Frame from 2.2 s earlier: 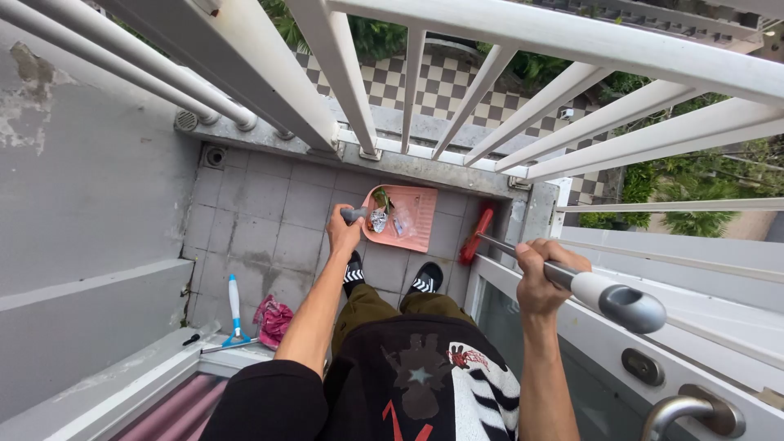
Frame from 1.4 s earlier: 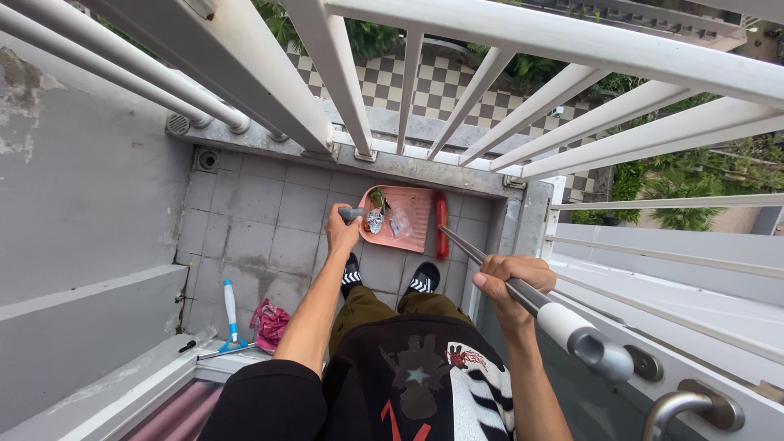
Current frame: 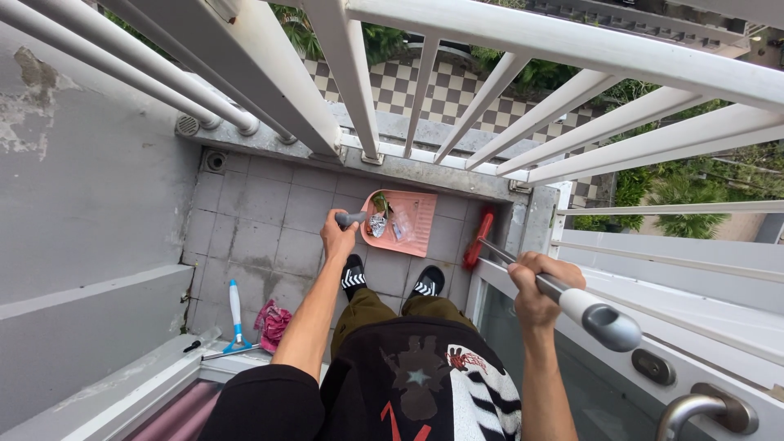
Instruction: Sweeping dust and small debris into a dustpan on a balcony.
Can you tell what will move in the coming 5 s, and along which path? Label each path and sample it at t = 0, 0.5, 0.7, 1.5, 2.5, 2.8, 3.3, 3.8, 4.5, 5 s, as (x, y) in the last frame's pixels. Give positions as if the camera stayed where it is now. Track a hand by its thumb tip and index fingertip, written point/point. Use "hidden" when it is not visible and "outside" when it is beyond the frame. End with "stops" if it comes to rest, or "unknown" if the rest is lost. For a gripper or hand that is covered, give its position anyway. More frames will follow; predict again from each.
pink dustpan with grey handle: (397, 222) (386, 223) (387, 225) (380, 229) (390, 278) stops
red broom with metal handle: (512, 260) (474, 266) (464, 276) (434, 309) (479, 393) (478, 381) (475, 377) (470, 373) (433, 388) (417, 389)
left hand: (356, 223)/(346, 213) (351, 222)/(340, 216) (351, 222)/(338, 213) (362, 249)/(357, 238) (369, 286)/(360, 273) (373, 286)/(365, 274) (378, 286)/(368, 278) (375, 281)/(365, 272) stops
right hand: (521, 262)/(522, 283) (478, 293)/(500, 311) (465, 309)/(491, 319) (434, 321)/(433, 338) (486, 386)/(479, 381) (490, 398)/(486, 395) (485, 385)/(480, 396) (492, 394)/(485, 404) (424, 428)/(439, 420) outside/(432, 436)

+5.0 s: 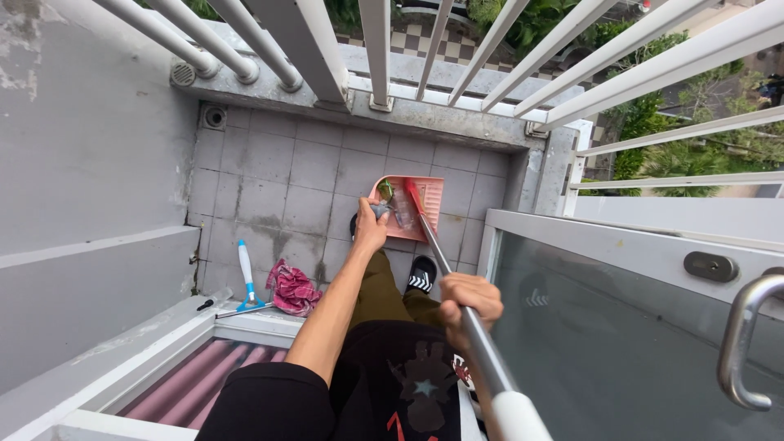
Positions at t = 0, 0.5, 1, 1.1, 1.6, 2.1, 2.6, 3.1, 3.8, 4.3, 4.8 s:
red broom with metal handle: (442, 263) (497, 266) (518, 278) (518, 280) (504, 261) (491, 258) (534, 232) (510, 205) (475, 239) (514, 277) (548, 337)
left hand: (386, 214)/(374, 203) (387, 217)/(373, 203) (384, 214)/(372, 202) (382, 213)/(371, 202) (385, 213)/(375, 201) (385, 212)/(375, 199) (365, 200)/(354, 188) (370, 199)/(360, 185) (373, 200)/(359, 187) (363, 207)/(350, 198) (354, 238)/(341, 230)
right hand: (445, 305)/(457, 314) (536, 299)/(515, 313) (575, 294)/(541, 313) (566, 291)/(535, 310) (528, 268)/(510, 284) (523, 271)/(506, 288) (590, 235)/(556, 253) (542, 192)/(522, 216) (479, 258)/(492, 276) (541, 304)/(529, 325) (595, 375)/(579, 352)

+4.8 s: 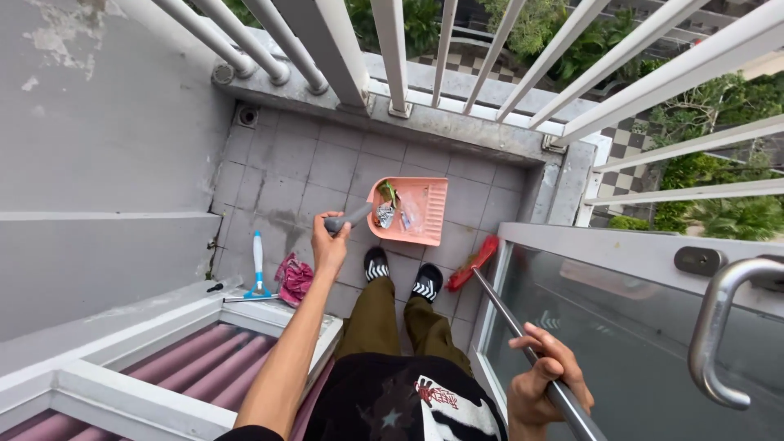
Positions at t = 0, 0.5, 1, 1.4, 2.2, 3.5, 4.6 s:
pink dustpan with grey handle: (404, 211) (400, 247) (396, 255) (389, 247) (388, 242) (371, 247) (384, 251)
red broom with metal handle: (512, 323) (540, 390) (522, 370) (478, 319) (388, 319) (487, 324) (392, 338)
left hand: (348, 225)/(337, 216) (359, 248)/(348, 238) (361, 253)/(350, 243) (350, 248)/(341, 238) (361, 244)/(350, 232) (336, 249)/(324, 239) (357, 252)/(346, 241)
right hand: (553, 363)/(544, 342) (599, 429)/(584, 399) (574, 368)/(555, 391) (499, 302)/(491, 333) (348, 358)/(382, 362) (513, 317)/(516, 345) (393, 372)/(413, 375)

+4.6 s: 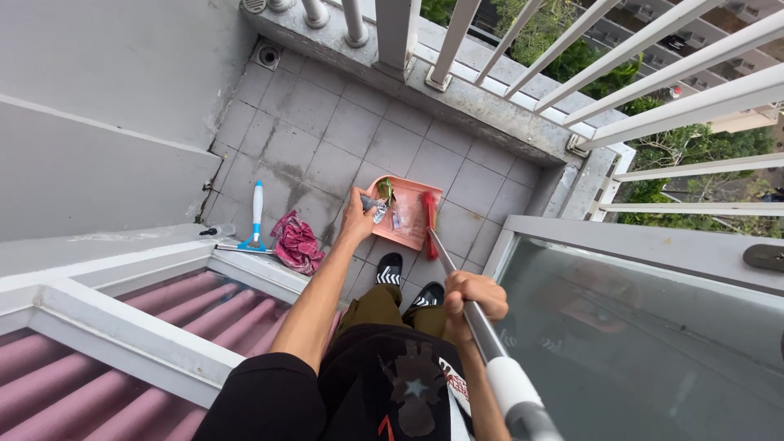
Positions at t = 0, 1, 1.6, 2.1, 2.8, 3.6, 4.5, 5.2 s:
pink dustpan with grey handle: (402, 212) (394, 210) (408, 218) (405, 220) (410, 219) (412, 243) (401, 297) (407, 305)
red broom with metal handle: (448, 266) (517, 294) (494, 291) (455, 287) (459, 291) (526, 366) (521, 430) (471, 435)
left hand: (375, 208)/(365, 195) (356, 200)/(347, 185) (379, 213)/(371, 198) (384, 216)/(374, 202) (386, 220)/(377, 204) (382, 240)/(372, 228) (361, 295)/(349, 284) (385, 302)/(376, 289)
right hand: (453, 294)/(458, 309) (546, 300)/(535, 325) (507, 296)/(504, 319) (455, 315)/(465, 328) (459, 322)/(468, 339) (572, 406)/(556, 417) outside outside

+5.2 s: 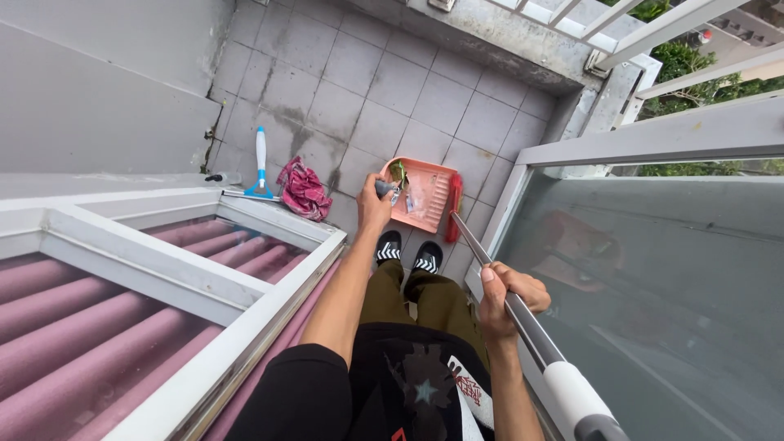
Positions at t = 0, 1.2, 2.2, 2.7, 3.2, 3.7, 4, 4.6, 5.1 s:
pink dustpan with grey handle: (415, 194) (398, 188) (388, 193) (386, 193) (386, 193) (384, 193) stops
red broom with metal handle: (481, 256) (480, 258) (462, 248) (441, 246) (440, 254) (496, 250) (491, 231) (457, 230) (428, 233)
left hand: (392, 192)/(383, 179) (366, 190)/(354, 176) (358, 199)/(347, 187) (360, 200)/(349, 187) (355, 199)/(344, 188) (349, 196)/(337, 185) stops
right hand: (490, 267)/(496, 297) (518, 272)/(511, 313) (475, 252)/(473, 282) (456, 258)/(468, 292) (458, 270)/(453, 288) (540, 267)/(535, 302) (503, 238)/(492, 257) (443, 242)/(464, 268) (415, 257)/(441, 280)

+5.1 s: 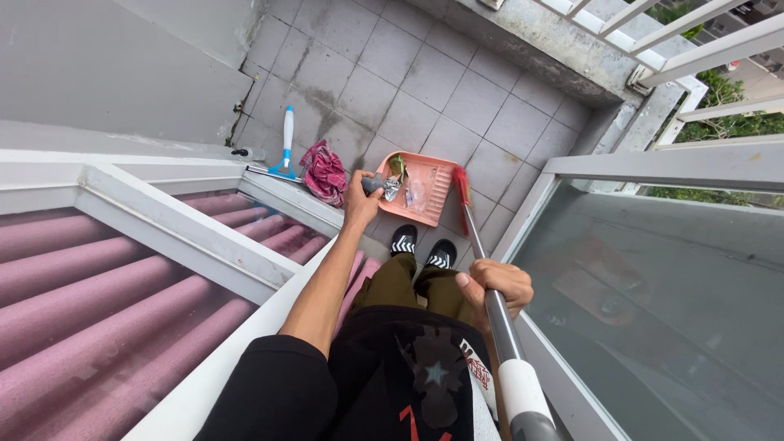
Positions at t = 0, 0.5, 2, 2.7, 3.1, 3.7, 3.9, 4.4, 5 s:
pink dustpan with grey handle: (414, 187) (414, 187) (422, 177) (424, 176) (423, 174) (426, 168) (428, 167) (438, 163) (451, 152)
red broom with metal handle: (478, 249) (478, 258) (516, 213) (487, 222) (471, 228) (528, 195) (589, 177) (639, 148) (598, 144)
left hand: (382, 190)/(370, 176) (379, 188)/(368, 175) (384, 180)/(372, 169) (382, 181)/(369, 171) (383, 181)/(370, 170) (373, 178)/(361, 168) (372, 178)/(361, 167) (371, 176)/(358, 165) (380, 166)/(367, 156)
right hand: (461, 272)/(483, 299) (483, 278)/(486, 303) (489, 237)/(514, 255) (446, 257)/(474, 272) (429, 272)/(458, 283) (529, 235)/(549, 258) (607, 205)/(619, 235) (632, 166)/(642, 200) (549, 171)/(575, 187)

